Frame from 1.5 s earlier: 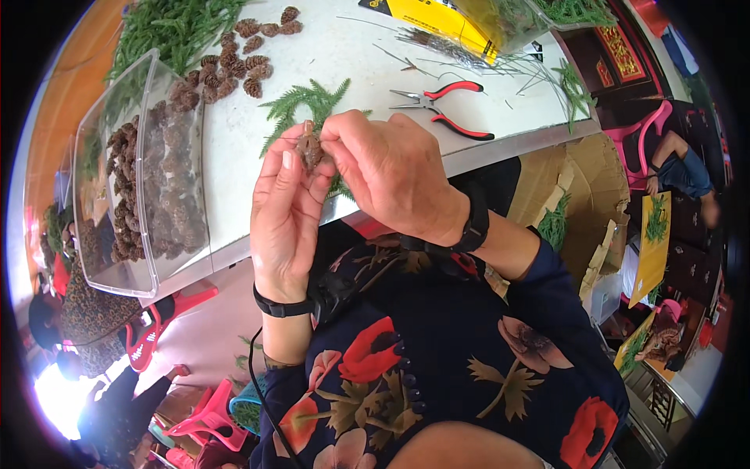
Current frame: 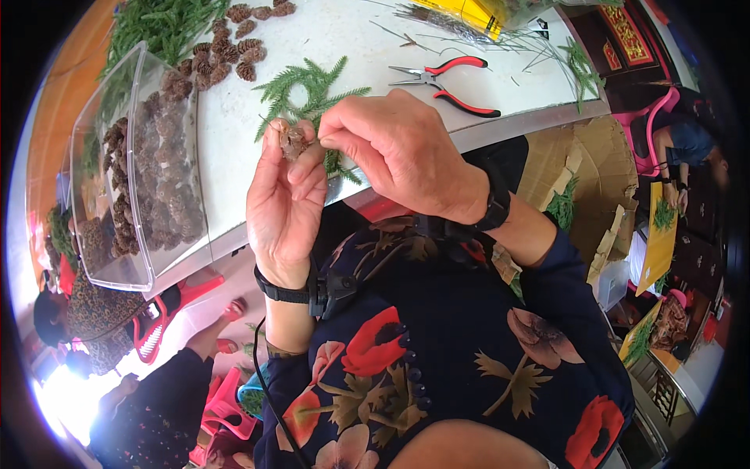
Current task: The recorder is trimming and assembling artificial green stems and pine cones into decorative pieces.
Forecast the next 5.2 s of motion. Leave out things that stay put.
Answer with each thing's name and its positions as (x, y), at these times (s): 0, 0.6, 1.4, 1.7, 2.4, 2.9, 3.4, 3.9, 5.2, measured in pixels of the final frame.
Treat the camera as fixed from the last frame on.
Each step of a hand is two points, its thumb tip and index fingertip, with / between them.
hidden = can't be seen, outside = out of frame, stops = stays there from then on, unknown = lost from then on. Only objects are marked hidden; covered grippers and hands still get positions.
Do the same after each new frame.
brown pine cone: (293, 141) (302, 144) (332, 177) (346, 173) (346, 167) (335, 164) (330, 162) (326, 161) (345, 159)
thin metal wire: (312, 143) (305, 123) (342, 154) (341, 152) (340, 150) (339, 148) hidden hidden (356, 134)
left hand: (264, 137)/(277, 119) (271, 140)/(286, 127) (318, 162)/(327, 163) (329, 157)/(336, 156) (335, 150)/(350, 147) (320, 148)/(341, 154) (328, 153)/(347, 166) (340, 162)/(344, 154) (353, 152)/(353, 148)
right hand: (334, 138)/(340, 132) (342, 129)/(350, 126) (357, 145)/(360, 140) (330, 146)/(328, 141) (348, 142)/(349, 143) (362, 142)/(356, 130) (369, 155)/(347, 146) (366, 155)/(347, 142) (374, 146)/(364, 133)

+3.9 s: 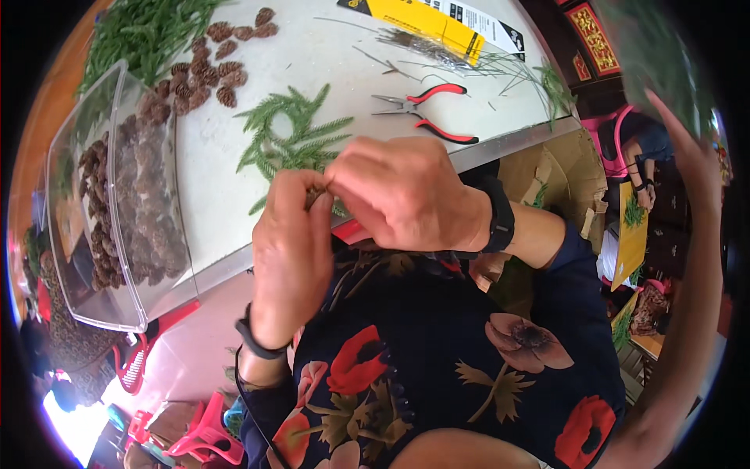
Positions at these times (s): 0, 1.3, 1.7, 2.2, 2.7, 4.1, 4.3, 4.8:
brown pine cone: (313, 197) (331, 195) (326, 191) (385, 186) (406, 187) (366, 131) (326, 138) (324, 142)
thin metal wire: hidden (342, 170) (348, 158) (394, 148) (410, 150) (356, 97) (336, 109) (291, 140)
green artificial pine sprig: (281, 120) (281, 120) (281, 120) (304, 123) (272, 89) (285, 103) (280, 106) (281, 110)
left hand: (327, 198)/(330, 189) (340, 189)/(339, 183) (336, 187)/(335, 182) (286, 107)/(288, 97) (254, 96)/(245, 86) (280, 123)/(267, 96) (284, 128)/(266, 99) (288, 139)/(275, 116)
right hand: (352, 191)/(335, 179) (360, 182)/(351, 170) (350, 179)/(338, 173) (405, 164)/(391, 166) (421, 163)/(409, 168) (381, 107)/(373, 106) (340, 115)/(332, 112) (322, 136)/(322, 131)

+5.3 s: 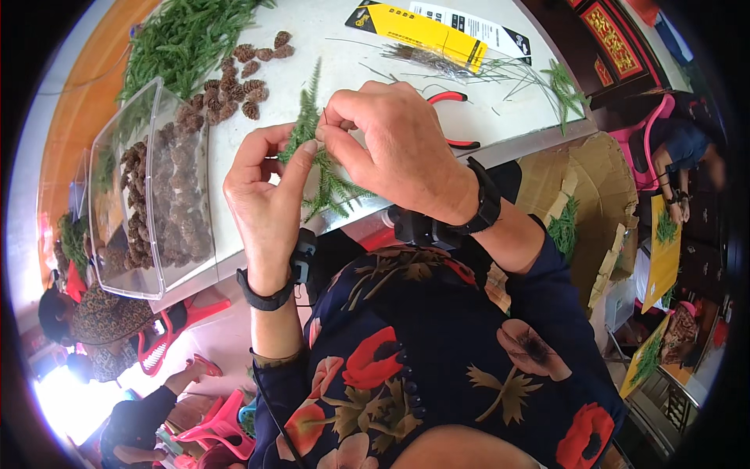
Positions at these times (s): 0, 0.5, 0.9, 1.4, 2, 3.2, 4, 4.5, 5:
brown pine cone: (318, 148) (321, 151) (326, 157) (333, 164) (340, 208) hidden (317, 213) (305, 225) (293, 236)
thin metal wire: (322, 121) (312, 136) (291, 128) (302, 133) (333, 156) hidden hidden (331, 171) (328, 174)
green artificial pine sprig: (305, 129) (299, 146) (316, 157) (325, 159) (358, 184) (354, 204) (342, 210) (337, 218) (319, 234)
left hand: (306, 145)/(298, 135) (274, 139)/(280, 126) (292, 144)/(299, 132) (308, 153)/(306, 146) (326, 176)/(331, 174) (340, 176)/(350, 164) (329, 177)/(339, 164) (320, 189)/(324, 177) (303, 204)/(310, 189)
right hand: (331, 133)/(340, 129) (321, 171)/(321, 146) (340, 154)/(326, 134) (347, 171)/(338, 144) (350, 157)/(340, 152) (373, 170)/(352, 156) (355, 161)/(337, 152) (345, 152)/(324, 141) (319, 185)/(302, 173)

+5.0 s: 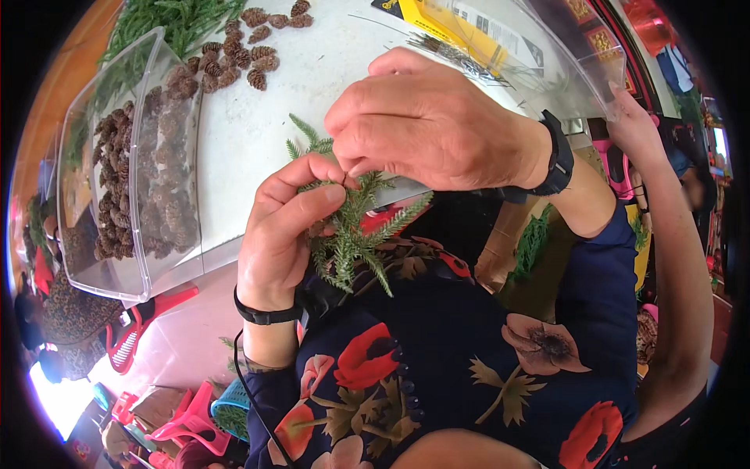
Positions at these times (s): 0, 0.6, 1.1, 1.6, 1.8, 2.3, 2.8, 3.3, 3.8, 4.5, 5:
brown pine cone: (319, 226) (329, 218) (334, 210) (343, 211) (346, 211) (354, 212) (355, 207) (360, 211) hidden hidden hidden
thin metal wire: (363, 159) (358, 163) (362, 162) (367, 161) (377, 161) hidden hidden hidden (359, 141) hidden hidden
green artificial pine sprig: (353, 225) (360, 216) (358, 192) (376, 211) (384, 208) (386, 227) (386, 223) (388, 231) (364, 189) stops
red and black needle-nose pliers: (443, 107) (443, 107) (443, 107) (443, 107) (440, 107) (435, 150) (433, 148) (431, 147) (441, 135) (416, 158) (415, 157)
left hand: (333, 190)/(342, 173) (339, 183)/(351, 172) (358, 189)/(360, 179) (357, 176)/(360, 165) (368, 173)/(373, 164) (361, 171)/(378, 166) (359, 166)/(380, 155) (374, 175)/(393, 163) (357, 157)/(362, 149) (350, 160)/(352, 151) (350, 160)/(353, 145)
right hand: (363, 170)/(349, 155) (380, 141)/(372, 123) (387, 177)/(377, 154) (473, 135)/(467, 96) (467, 125)/(458, 95) (450, 162)/(430, 130) (450, 154)/(426, 126) (450, 149)/(424, 126) (448, 169)/(449, 157) (433, 183)/(437, 160) (427, 183)/(432, 167)

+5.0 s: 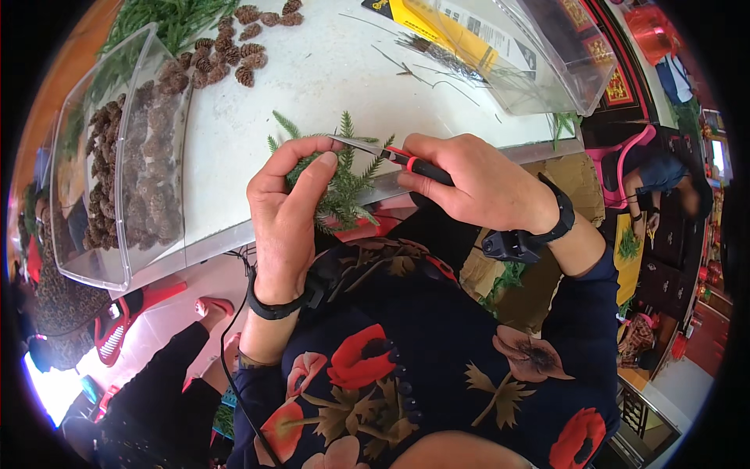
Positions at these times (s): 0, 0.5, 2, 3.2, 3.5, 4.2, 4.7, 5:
brown pine cone: hidden hidden hidden hidden hidden hidden (331, 161) outside
green artificial pine sprig: (342, 188) (357, 191) (346, 174) (344, 196) (349, 202) (350, 199) (345, 181) outside
red and black needle-nose pliers: (394, 156) (391, 129) (389, 144) (384, 155) (397, 150) (404, 146) (423, 144) (589, 13)
left hand: (328, 159)/(332, 143) (342, 159)/(349, 142) (337, 158)/(329, 141) (335, 169)/(335, 149) (336, 169)/(347, 148) (339, 164)/(344, 144) (326, 176)/(323, 145) (285, 268)/(343, 171)
right hand: (406, 184)/(414, 167) (441, 112)/(433, 98) (409, 177)/(417, 158) (411, 181)/(410, 157) (420, 172)/(408, 139) (421, 182)/(415, 160) (431, 162)/(430, 144) (569, 27)/(568, 20)

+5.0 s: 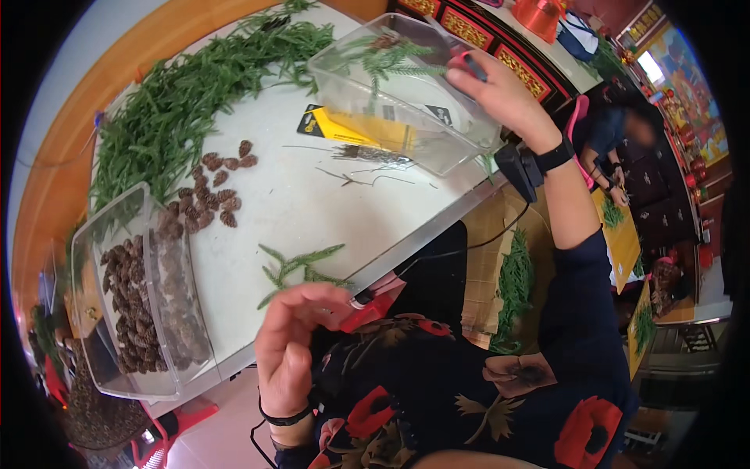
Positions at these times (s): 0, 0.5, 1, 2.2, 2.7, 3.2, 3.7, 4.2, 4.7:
green artificial pine sprig: (387, 59) (395, 77) stops
red and black needle-nose pliers: (462, 56) (352, 215) (364, 204) stops
brown pine cone: hidden hidden hidden (228, 251) (238, 255) (243, 250) (249, 258) (261, 264) (269, 262)
left hand: (297, 350)/(318, 284) outside (258, 276)/(261, 275) (236, 258)/(224, 241) (246, 263)/(234, 244) (254, 258)/(238, 241) (257, 266)/(243, 246) (260, 271)/(255, 242) (261, 272)/(258, 238)
right hand: (451, 81)/(451, 72) (382, 223)/(381, 193) (379, 193)/(379, 172) (326, 135)/(331, 137) (340, 124)/(340, 126) (341, 128)/(342, 128) (309, 115)/(318, 113) (335, 201)/(331, 185) (328, 210)/(315, 205)

